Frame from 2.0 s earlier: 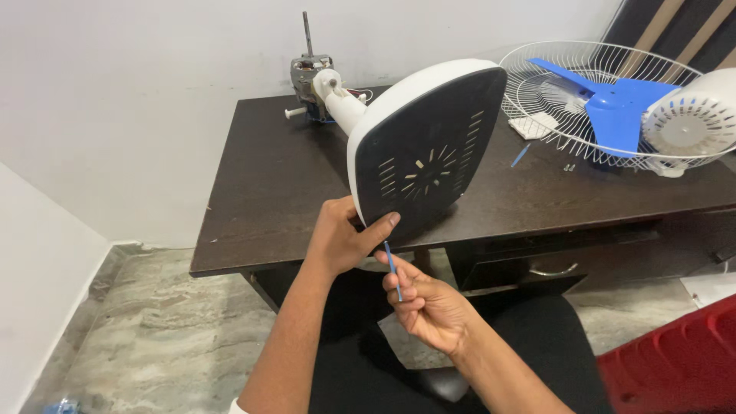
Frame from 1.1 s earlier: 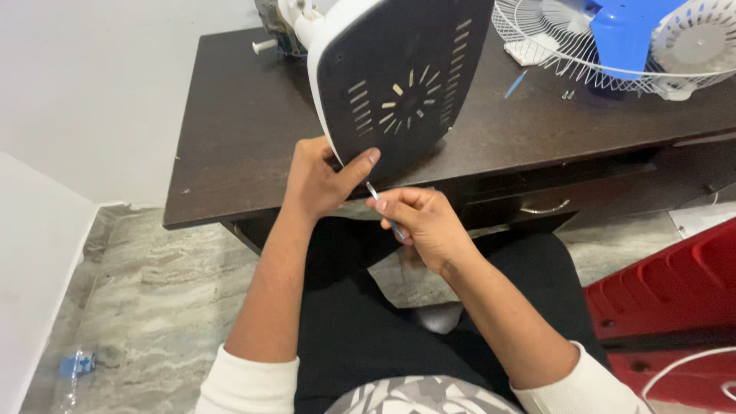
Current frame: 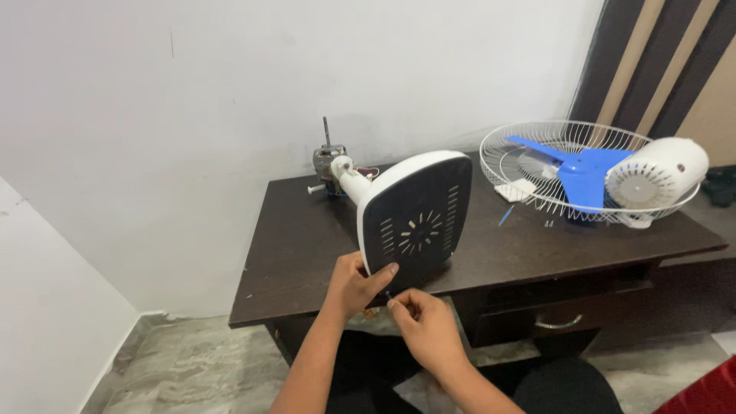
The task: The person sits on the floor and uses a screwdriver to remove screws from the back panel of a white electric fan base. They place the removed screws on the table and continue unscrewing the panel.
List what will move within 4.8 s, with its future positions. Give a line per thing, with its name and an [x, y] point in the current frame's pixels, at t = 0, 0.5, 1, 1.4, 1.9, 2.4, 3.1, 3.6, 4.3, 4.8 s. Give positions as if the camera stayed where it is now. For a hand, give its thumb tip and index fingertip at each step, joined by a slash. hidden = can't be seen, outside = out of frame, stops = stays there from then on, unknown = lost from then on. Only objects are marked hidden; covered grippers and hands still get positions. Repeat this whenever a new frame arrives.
small blue screwdriver: [397, 305] [396, 310] [402, 298] [406, 289] [406, 297] [405, 293] [403, 296] [403, 296] [407, 299] [409, 298]
left hand: [395, 266]/[395, 265] [395, 273]/[390, 272] [391, 276]/[390, 261] [391, 279]/[390, 265] [393, 284]/[394, 272] [388, 287]/[392, 271] [392, 289]/[391, 274] stops
right hand: [394, 303]/[395, 311] [398, 308]/[393, 315] [404, 303]/[406, 293] [408, 294]/[404, 284] [406, 301]/[405, 283] [414, 302]/[414, 290] [414, 302]/[414, 299] [410, 307]/[408, 290] [408, 308]/[411, 296] [414, 294]/[418, 297]

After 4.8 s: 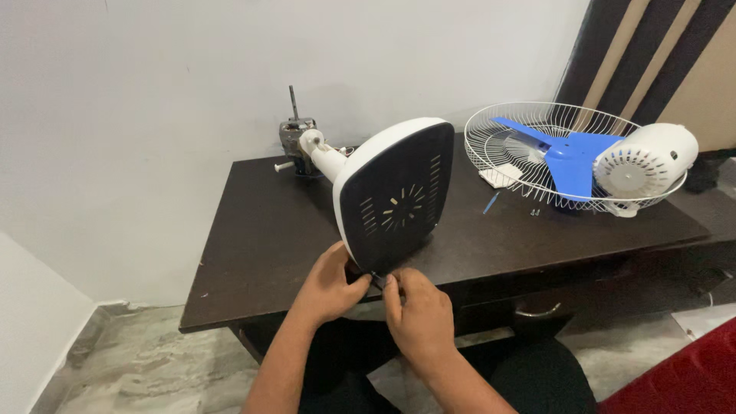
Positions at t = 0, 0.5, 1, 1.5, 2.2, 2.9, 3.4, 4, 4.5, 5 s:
small blue screwdriver: [385, 285] [389, 281] [385, 282] [386, 284] [389, 287] [415, 258] [431, 254] stops
right hand: [390, 280]/[394, 284] [390, 284]/[393, 283] [384, 289]/[388, 277] [391, 284]/[390, 283] [392, 288]/[389, 275] [410, 263]/[412, 252] [371, 273]/[383, 277] [373, 269]/[383, 271] [371, 275]/[383, 272] [375, 276]/[384, 271]

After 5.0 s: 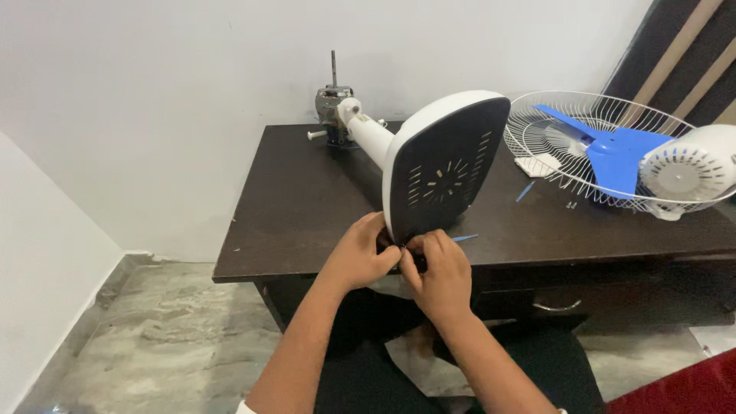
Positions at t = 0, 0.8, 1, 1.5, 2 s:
left hand: [396, 247]/[403, 222] [406, 234]/[405, 221] stops

